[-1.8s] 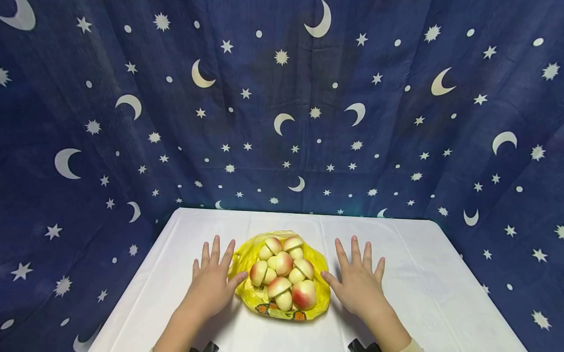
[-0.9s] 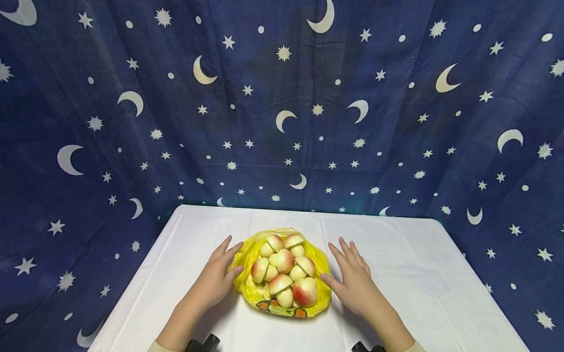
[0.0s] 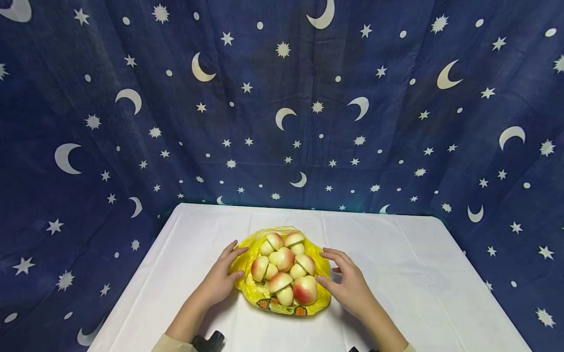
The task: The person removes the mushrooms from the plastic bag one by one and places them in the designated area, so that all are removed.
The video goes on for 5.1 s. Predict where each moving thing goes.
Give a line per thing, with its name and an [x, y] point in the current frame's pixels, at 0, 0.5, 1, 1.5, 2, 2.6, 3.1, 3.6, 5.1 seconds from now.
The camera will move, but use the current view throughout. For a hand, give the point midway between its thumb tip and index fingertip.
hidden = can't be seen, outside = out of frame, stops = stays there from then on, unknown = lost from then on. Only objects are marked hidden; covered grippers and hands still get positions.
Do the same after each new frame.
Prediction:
cream and red mushroom: [305, 289] [305, 289] [305, 289] [305, 288] [305, 290] [305, 290] [306, 286] [311, 279] [328, 256]
right hand: [321, 267] [315, 275] [311, 281] [309, 284] [306, 287] [306, 287] [309, 283] [313, 276] [331, 254]

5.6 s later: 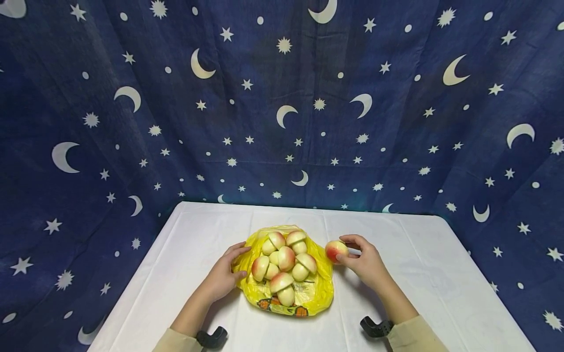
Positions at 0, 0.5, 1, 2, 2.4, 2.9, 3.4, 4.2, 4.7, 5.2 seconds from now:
cream and red mushroom: [336, 251] [341, 250] [343, 249] [344, 245] stops
right hand: [340, 248] [345, 247] [348, 245] [350, 240] [351, 239] [353, 238] [358, 237] [355, 233] [338, 241] [323, 249]

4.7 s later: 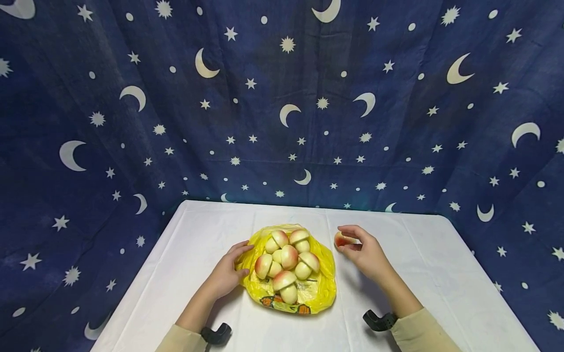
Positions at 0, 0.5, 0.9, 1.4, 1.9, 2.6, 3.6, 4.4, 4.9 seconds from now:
cream and red mushroom: [307, 265] [307, 265] [307, 265] [307, 265] [304, 266] [306, 265] [314, 260] [325, 258] [336, 256]
right hand: [341, 240] [326, 247] [320, 253] [315, 257] [311, 262] [311, 261] [319, 256] [330, 253] [340, 251]

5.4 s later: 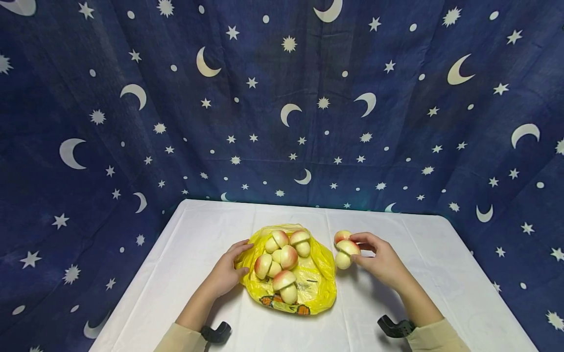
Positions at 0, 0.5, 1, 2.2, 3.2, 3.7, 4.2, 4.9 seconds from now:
cream and red mushroom: [346, 253] [355, 255] [361, 255] [368, 247] [367, 243] stops
right hand: [352, 248] [361, 250] [366, 251] [374, 243] [372, 238] [369, 237] [371, 236] [377, 238]

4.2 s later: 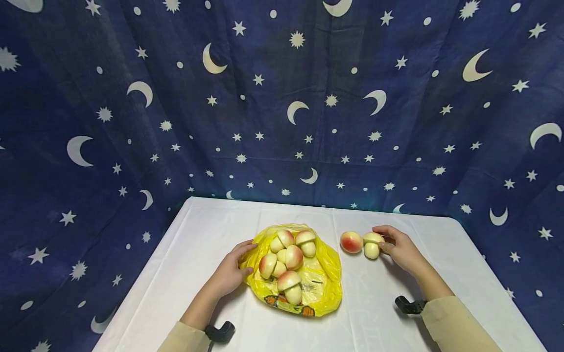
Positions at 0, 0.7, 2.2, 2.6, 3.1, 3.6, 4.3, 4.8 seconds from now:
right hand: [378, 238] [385, 240] [395, 241] [390, 240] [379, 241] [367, 240] [347, 244] [335, 244]

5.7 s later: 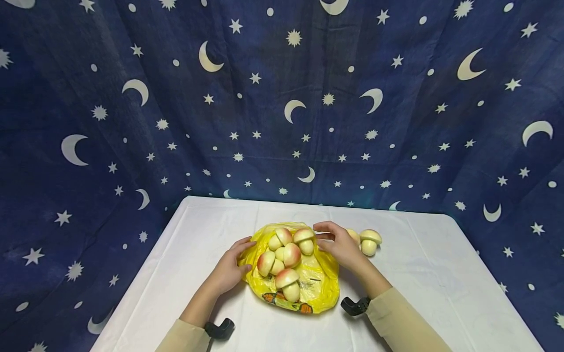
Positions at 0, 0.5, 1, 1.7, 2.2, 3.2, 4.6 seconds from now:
cream and red mushroom: [305, 241] [305, 241] [303, 243] [303, 243] [303, 242] [306, 241] [331, 239]
right hand: [317, 235] [312, 235] [311, 235] [307, 235] [305, 236] [308, 234] [334, 232]

